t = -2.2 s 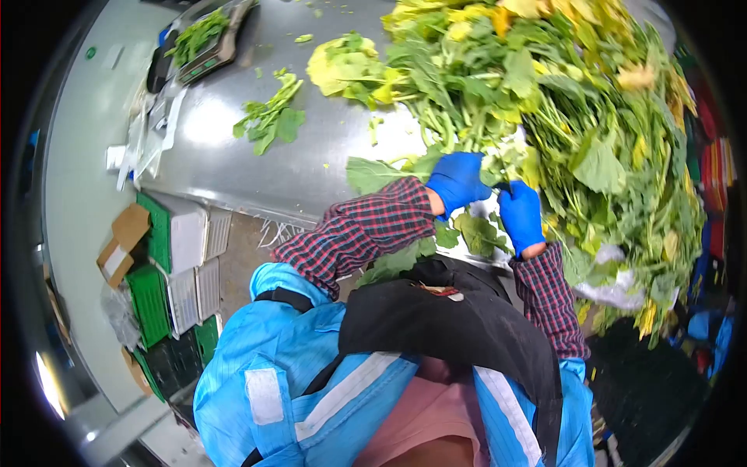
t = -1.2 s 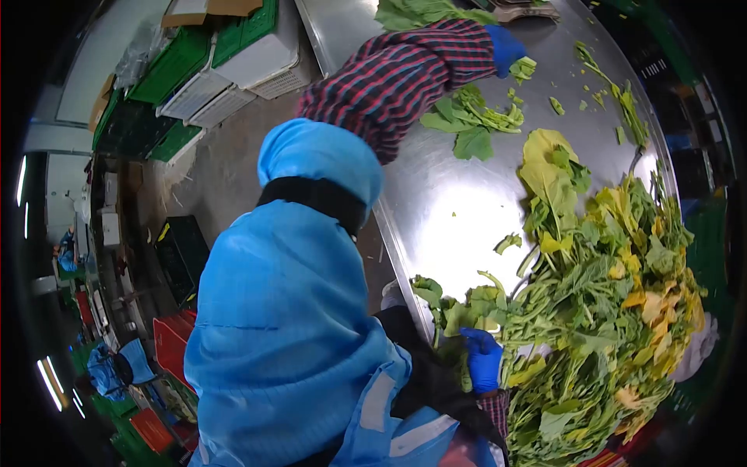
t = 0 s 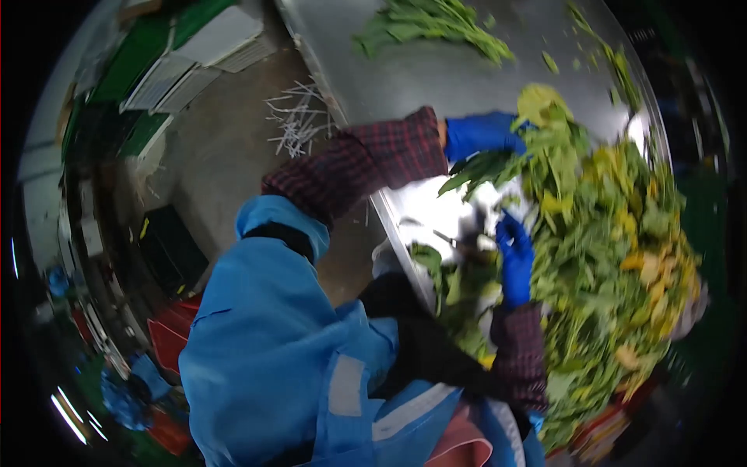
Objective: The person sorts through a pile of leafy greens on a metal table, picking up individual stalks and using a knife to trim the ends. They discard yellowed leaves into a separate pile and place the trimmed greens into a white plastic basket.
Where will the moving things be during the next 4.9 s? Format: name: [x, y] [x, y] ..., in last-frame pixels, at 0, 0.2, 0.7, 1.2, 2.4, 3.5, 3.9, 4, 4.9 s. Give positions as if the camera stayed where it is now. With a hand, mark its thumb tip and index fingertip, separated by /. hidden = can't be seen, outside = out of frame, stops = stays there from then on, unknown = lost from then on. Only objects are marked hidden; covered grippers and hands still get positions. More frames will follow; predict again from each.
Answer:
small leafy sprig: [496, 166] [529, 186] [500, 170] [442, 159] stops
leafy stalk with yellow outer leaves: hidden hidden hidden hidden hidden [530, 451] outside outside [541, 462]
left hand: [525, 150]/[535, 139] [541, 163]/[552, 169] [520, 157]/[532, 146] [556, 311]/[582, 308] [547, 446]/[558, 448] [545, 435]/[558, 438] [547, 439]/[559, 442] [547, 440]/[559, 442] [532, 464]/[545, 456]
right hand: [499, 234]/[504, 221] [562, 239]/[554, 222] [538, 282]/[541, 260] [555, 430]/[572, 436] [528, 458]/[531, 453] [509, 444]/[519, 442] outside outside outside

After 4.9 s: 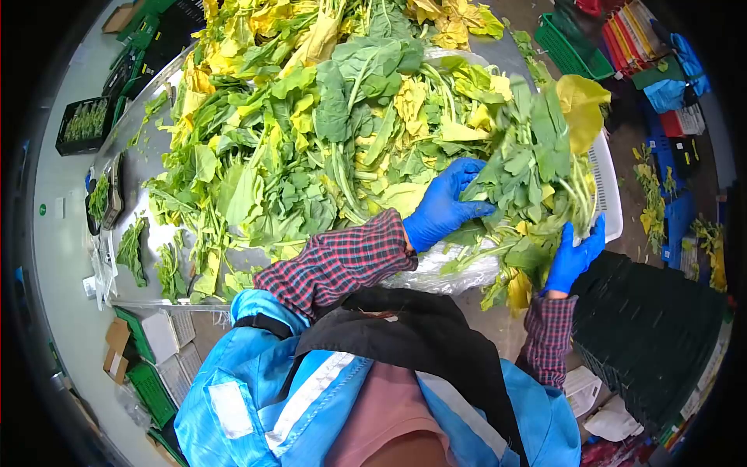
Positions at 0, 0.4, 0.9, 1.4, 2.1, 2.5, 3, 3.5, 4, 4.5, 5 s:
leafy stalk with yellow outer leaves: [549, 169] [470, 154] [437, 149] [428, 132] [454, 133] [400, 121] [428, 171] [432, 225] [353, 132] [317, 121] [319, 123]
left hand: [493, 212]/[490, 171] [426, 176]/[430, 155] [413, 169]/[444, 178] [409, 162]/[419, 164] [437, 189]/[432, 163] [405, 163]/[408, 152] [400, 181]/[425, 185] [402, 231]/[412, 236] [385, 185]/[383, 174] [343, 147]/[341, 139] [344, 145]/[344, 136]
right hand: [578, 225]/[595, 218] [481, 189]/[480, 176] [453, 184]/[450, 163] [444, 188]/[443, 174] [465, 159]/[464, 147] [500, 237]/[473, 214] [523, 140]/[517, 116] [469, 236]/[463, 231] [496, 121]/[532, 90] [528, 141]/[540, 119] [577, 119]/[592, 93]

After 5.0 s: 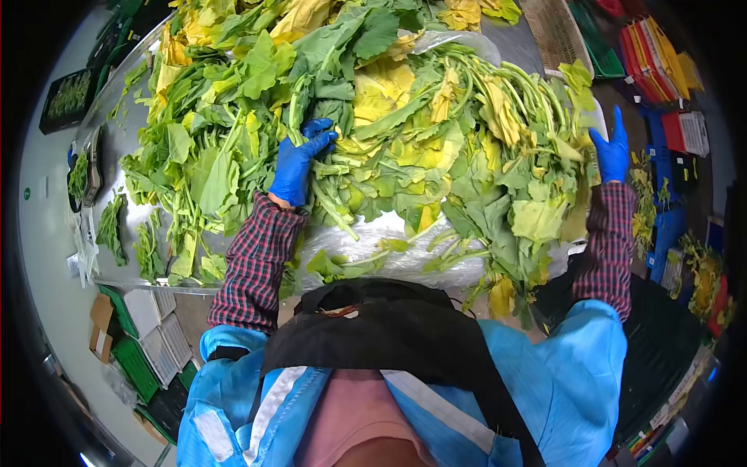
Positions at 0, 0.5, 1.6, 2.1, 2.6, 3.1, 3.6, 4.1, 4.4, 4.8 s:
leafy stalk with yellow outer leaves: [299, 107] [297, 108] [363, 116] [462, 173] [390, 142] [427, 178] [381, 133] [411, 159] [387, 136] [432, 154]
leafy stalk with curved stem: hidden [579, 155] [495, 171] [517, 210] [450, 144] [473, 164] [411, 123] [432, 151] [422, 109] [468, 161]
left hand: [326, 135]/[328, 123] [327, 136]/[325, 124] [390, 149]/[387, 149] [474, 249]/[474, 218] [418, 178]/[418, 166] [440, 227]/[448, 219] [413, 170]/[405, 159] [434, 204]/[434, 189] [416, 167]/[409, 164] [455, 213]/[440, 180]
right hand: [590, 130]/[611, 107] [591, 153]/[593, 141] [476, 213]/[491, 202] [485, 245]/[492, 228] [562, 219]/[560, 203] [468, 208]/[474, 197] [476, 245]/[482, 232] [439, 185]/[446, 188] [444, 214]/[448, 221] [492, 207]/[493, 186]

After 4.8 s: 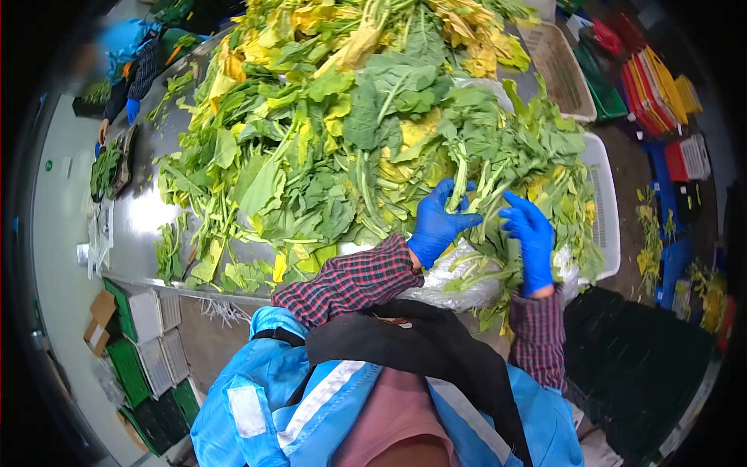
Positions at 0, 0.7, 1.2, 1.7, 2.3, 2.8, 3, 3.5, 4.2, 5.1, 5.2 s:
leafy stalk with yellow outer leaves: [461, 169] [418, 189] [443, 191] [464, 180] [411, 156] [380, 157] [383, 167] [412, 167] [441, 176] [454, 189] [470, 201]
leafy stalk with curved stem: [490, 175] [458, 187] [474, 185] [456, 177] [430, 166] [396, 146] [392, 143] [410, 143] hidden hidden hidden
leafy stalk with long pale stems: hidden hidden hidden hidden hidden hidden [525, 183] [551, 187] [491, 192] [503, 199] [511, 193]
left hand: [480, 219]/[467, 192] [437, 217]/[436, 207] [466, 221]/[467, 212] [474, 225]/[465, 203] [434, 186]/[456, 173] [420, 186]/[433, 165] [406, 183]/[418, 160] [433, 194]/[441, 187] [461, 204]/[468, 199] [473, 224]/[474, 211] [486, 235]/[487, 217]
right hand: [510, 213]/[510, 198] [448, 222]/[463, 214] [470, 223]/[477, 222] [488, 203]/[489, 189] [472, 221]/[478, 217] [581, 197]/[583, 183] [525, 202]/[525, 193] [562, 206]/[555, 196] [512, 222]/[514, 204] [513, 233]/[511, 220] [507, 231]/[502, 217]

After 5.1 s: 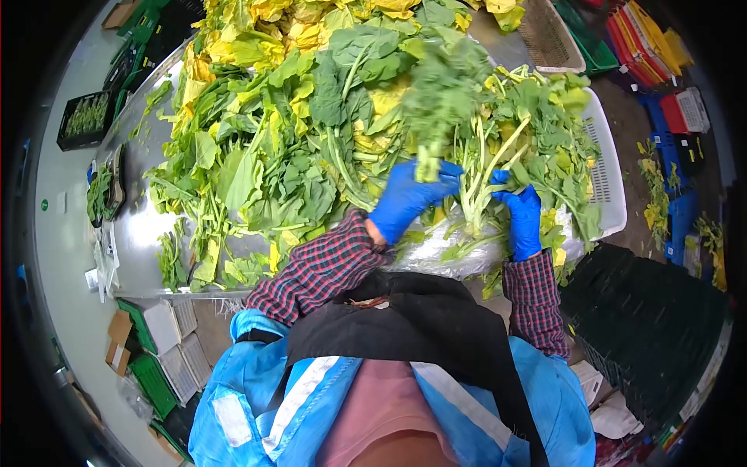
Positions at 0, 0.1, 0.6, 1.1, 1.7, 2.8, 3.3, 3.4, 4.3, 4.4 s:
leafy stalk with yellow outer leaves: [428, 152] [450, 163] [436, 163] [429, 162] [423, 167] [399, 155] [396, 145] [418, 162] hidden hidden
leafy stalk with long pale stems: [488, 158] [494, 150] [481, 155] [461, 156] [459, 158] [477, 147] [434, 135] [452, 154] [429, 165] [381, 136]
left hand: [454, 187]/[454, 173] [471, 197]/[471, 178] [465, 188]/[461, 183] [458, 179]/[459, 174] [449, 188]/[453, 184] [439, 180]/[445, 165] [438, 162]/[433, 151] [455, 184]/[450, 163] [464, 191]/[455, 171] [432, 166]/[426, 156]
right hand: [504, 193]/[500, 179] [495, 191]/[489, 177] [495, 185]/[490, 174] [470, 190]/[473, 182] [471, 183]/[469, 181] [481, 181]/[483, 173] [478, 212]/[478, 204] [464, 197]/[464, 189] [495, 229]/[503, 236] [492, 262]/[499, 262]

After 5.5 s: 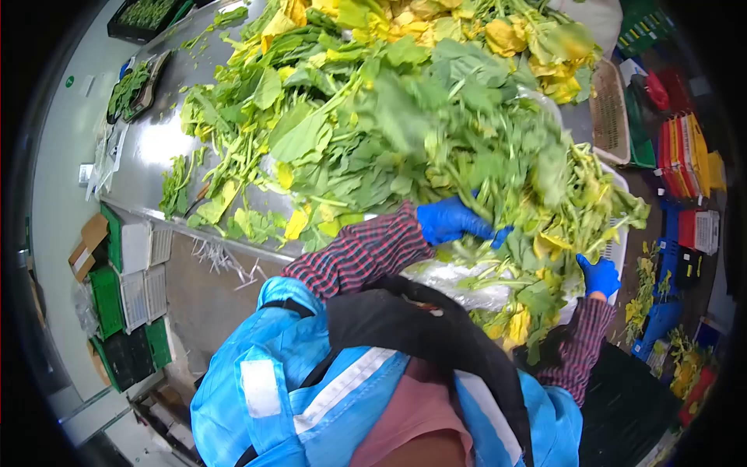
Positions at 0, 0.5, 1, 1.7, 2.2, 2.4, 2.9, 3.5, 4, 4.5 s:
wooden-handled knife: [200, 196] [200, 196] [200, 196] [200, 196] [200, 196] [200, 196] [200, 196] [200, 196] [199, 196] [219, 158]
leafy stalk with long pale stems: [455, 169] [480, 194] [462, 183] [470, 194] [446, 165] [459, 168] [317, 188] [201, 245] [156, 247] [153, 217]
short green leafy stalk: [607, 228] [525, 205] [535, 189] [516, 170] hidden hidden hidden hidden hidden hidden
left hand: [495, 234]/[506, 222] [495, 264]/[519, 247] [504, 228]/[506, 217] [494, 240]/[492, 217] [478, 214]/[485, 205] [505, 235]/[506, 218] [348, 239]/[369, 202] [231, 269]/[230, 250] [147, 215]/[158, 219] [149, 190]/[155, 190]
right hand: [584, 252]/[598, 255] [516, 230]/[513, 209] [523, 229]/[518, 225] [515, 210]/[518, 202] [592, 248]/[589, 243] [506, 245]/[528, 205] [365, 238]/[368, 230] [228, 275]/[237, 273] [186, 196]/[180, 193] [200, 177]/[200, 168]

